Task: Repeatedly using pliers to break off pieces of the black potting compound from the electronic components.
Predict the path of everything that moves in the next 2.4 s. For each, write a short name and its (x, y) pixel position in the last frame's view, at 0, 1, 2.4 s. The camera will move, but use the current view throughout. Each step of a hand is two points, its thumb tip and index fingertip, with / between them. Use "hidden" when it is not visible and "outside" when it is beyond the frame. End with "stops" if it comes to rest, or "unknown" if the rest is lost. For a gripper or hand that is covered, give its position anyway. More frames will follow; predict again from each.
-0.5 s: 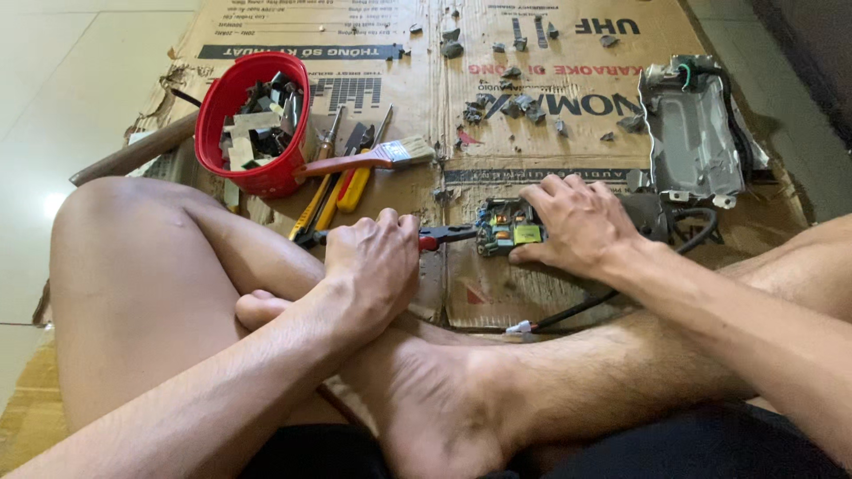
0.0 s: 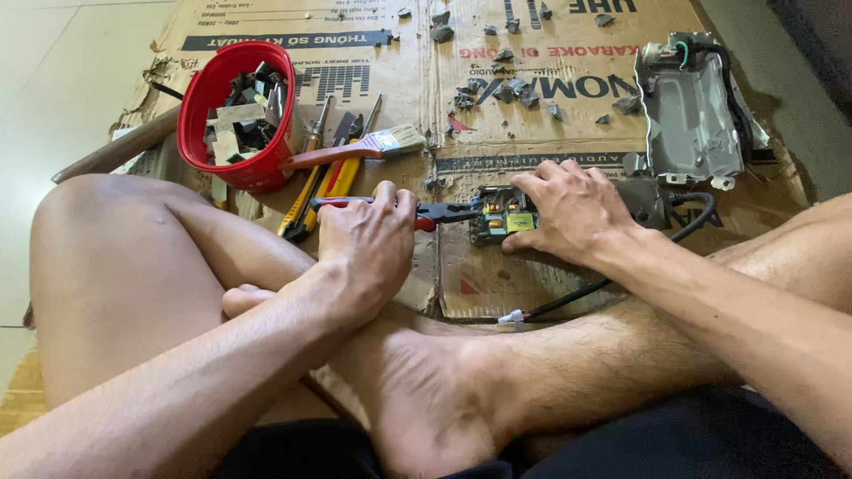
red and black handled pliers: (418, 214) (431, 226) (401, 187)
left hand: (393, 228)/(395, 209) (419, 247)/(409, 259) (399, 206)/(398, 204)
right hand: (499, 243)/(516, 182) (498, 243)/(512, 183) (492, 190)/(498, 188)

